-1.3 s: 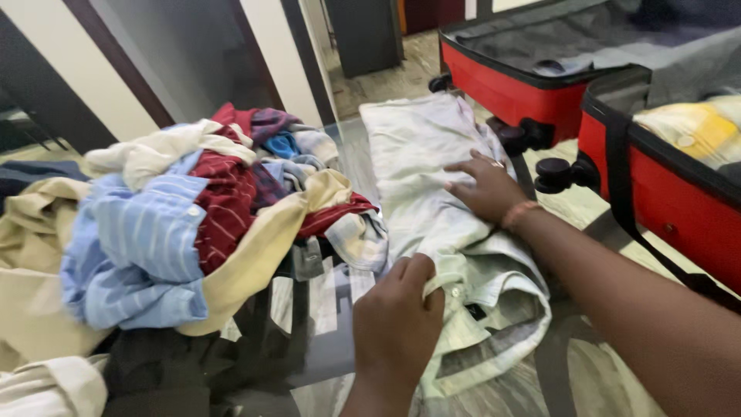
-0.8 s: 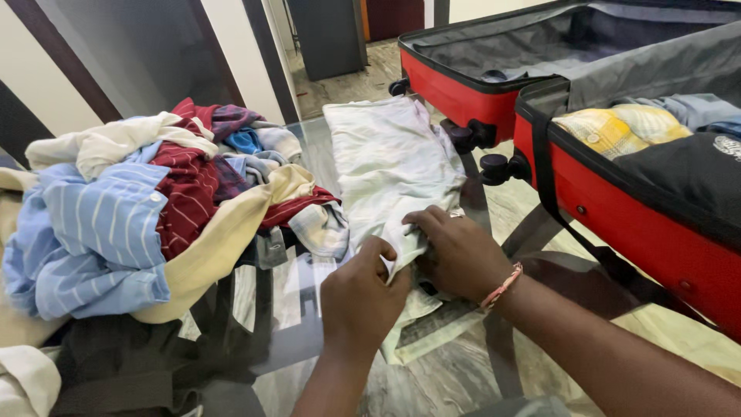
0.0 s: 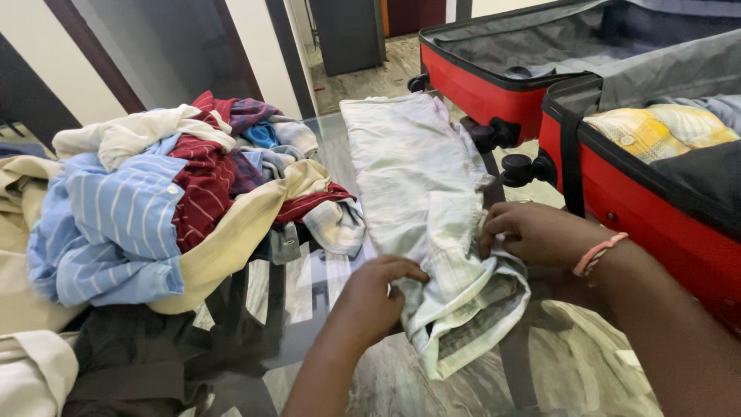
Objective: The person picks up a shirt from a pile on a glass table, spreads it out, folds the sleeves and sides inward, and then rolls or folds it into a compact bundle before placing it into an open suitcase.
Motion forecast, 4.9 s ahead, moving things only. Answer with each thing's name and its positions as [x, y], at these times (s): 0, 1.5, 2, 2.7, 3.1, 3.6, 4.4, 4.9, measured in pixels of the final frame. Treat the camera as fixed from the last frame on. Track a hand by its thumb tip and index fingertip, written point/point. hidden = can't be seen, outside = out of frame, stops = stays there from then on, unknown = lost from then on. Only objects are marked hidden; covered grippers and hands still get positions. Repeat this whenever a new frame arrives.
pale green plaid shirt: [431, 220] [414, 197] [419, 204] [417, 199] [409, 188] [410, 181] [422, 204] [423, 208]
left hand: [397, 293]/[423, 274] [379, 236]/[379, 262] [365, 273]/[388, 253] [395, 286]/[393, 244] [375, 241]/[368, 234] [358, 232]/[368, 225] [372, 231]/[366, 230] [378, 241]/[380, 234]
right hand: [499, 253]/[483, 256] [466, 219]/[472, 236] [470, 231]/[471, 223] [499, 271]/[447, 231] [469, 256]/[451, 215] [458, 221]/[457, 180] [475, 195]/[479, 213] [498, 218]/[496, 212]

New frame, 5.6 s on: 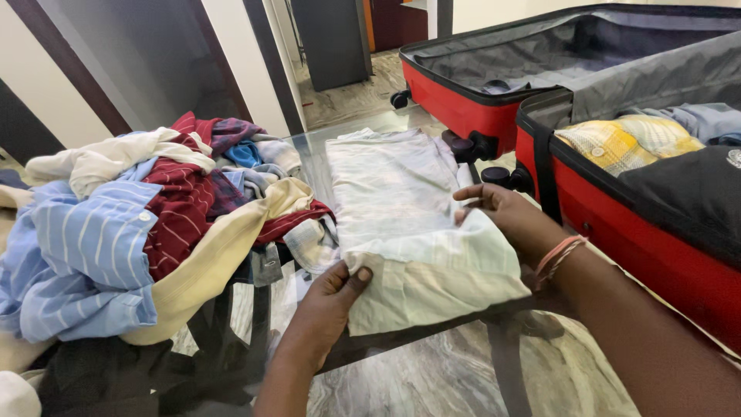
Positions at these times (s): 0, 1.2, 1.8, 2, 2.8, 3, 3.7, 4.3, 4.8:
pale green plaid shirt: [415, 232] [405, 223] [401, 223] [397, 226] [404, 227] [404, 226] [395, 216] [399, 248] [400, 253]
left hand: [368, 270]/[379, 263] [354, 259]/[345, 276] [344, 257]/[317, 243] [344, 265]/[322, 242] [337, 306]/[344, 243] [362, 323]/[347, 243] [348, 266]/[343, 258] [321, 250]/[331, 275] [331, 255]/[345, 267]
right hand: [460, 220]/[454, 204] [468, 198]/[452, 213] [444, 246]/[442, 235] [441, 248]/[439, 219] [461, 232]/[451, 216] [455, 255]/[437, 225] [459, 286]/[429, 225] [460, 225]/[464, 235] [458, 211]/[462, 209]

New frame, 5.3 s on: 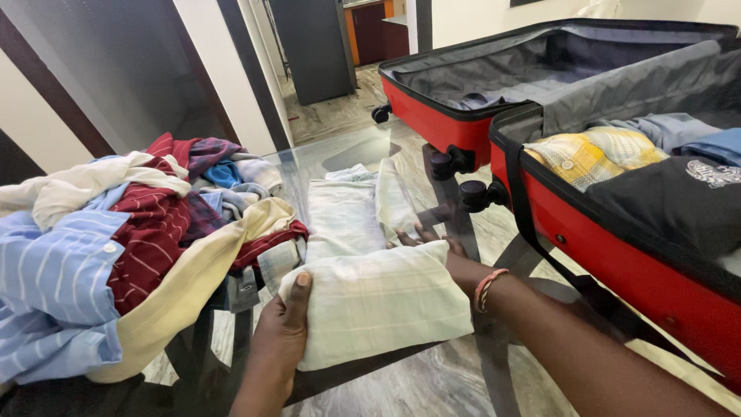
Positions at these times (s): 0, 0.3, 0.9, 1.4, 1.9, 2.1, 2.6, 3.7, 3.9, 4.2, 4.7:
pale green plaid shirt: [373, 276] [369, 276] [375, 271] [376, 270] [378, 271] [379, 269] [374, 261] [401, 284] [389, 273] [386, 274] [367, 266]
left hand: [305, 274]/[325, 287] [299, 272]/[317, 285] [301, 269]/[324, 281] [301, 269]/[321, 274] [312, 280]/[295, 277] [304, 289]/[289, 268] [306, 318]/[303, 258] [309, 275]/[332, 281] [312, 273]/[325, 269] [335, 278]/[317, 275] [367, 289]/[321, 240]
right hand: [418, 274]/[395, 247] [427, 248]/[415, 233] [448, 277]/[430, 264] [442, 248]/[427, 258] [441, 269]/[445, 266] [445, 268]/[440, 247] [460, 290]/[422, 252] [443, 215]/[431, 241] [439, 221]/[436, 225] [420, 234]/[429, 224] [384, 270]/[384, 209]

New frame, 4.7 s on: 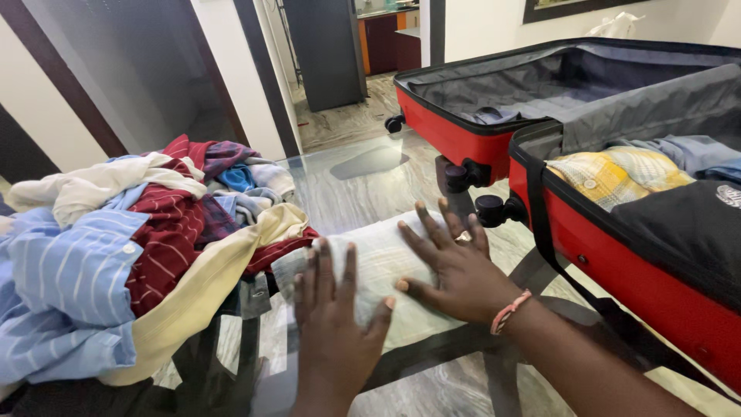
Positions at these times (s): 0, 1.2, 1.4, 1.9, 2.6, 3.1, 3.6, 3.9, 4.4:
pale green plaid shirt: [388, 276] [399, 286] [406, 286] [400, 280] [404, 262] [421, 239] [605, 151] [699, 119] [714, 126]
left hand: [388, 300]/[344, 247] [377, 267]/[331, 258] [377, 268]/[335, 256] [365, 262]/[335, 248] [353, 230]/[366, 235] [358, 213]/[375, 215] [540, 113]/[532, 119] [648, 80]/[649, 74] [662, 100]/[628, 104]
right hand: [404, 280]/[406, 219] [422, 268]/[449, 216] [432, 263]/[447, 216] [429, 261]/[442, 212] [458, 242]/[461, 183] [491, 205]/[479, 140] [660, 100]/[635, 60] outside/[731, 43] outside

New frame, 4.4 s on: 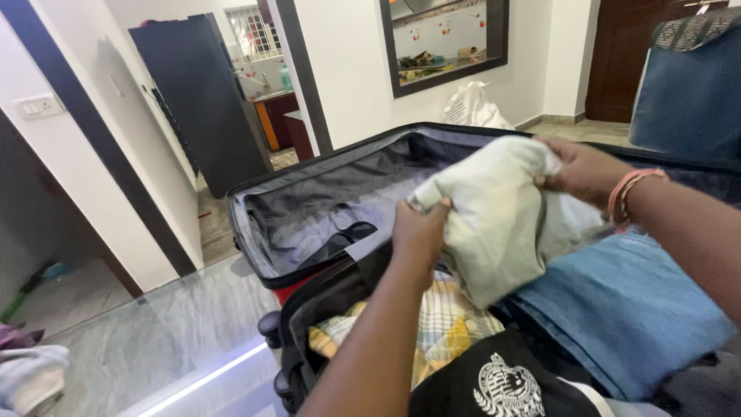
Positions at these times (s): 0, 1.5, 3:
pale green plaid shirt: [504, 218] [492, 259] [500, 251]
left hand: [448, 204]/[429, 203] [498, 299]/[455, 233] [474, 283]/[453, 242]
right hand: [530, 183]/[521, 152] [467, 247]/[481, 209] [472, 298]/[489, 230]

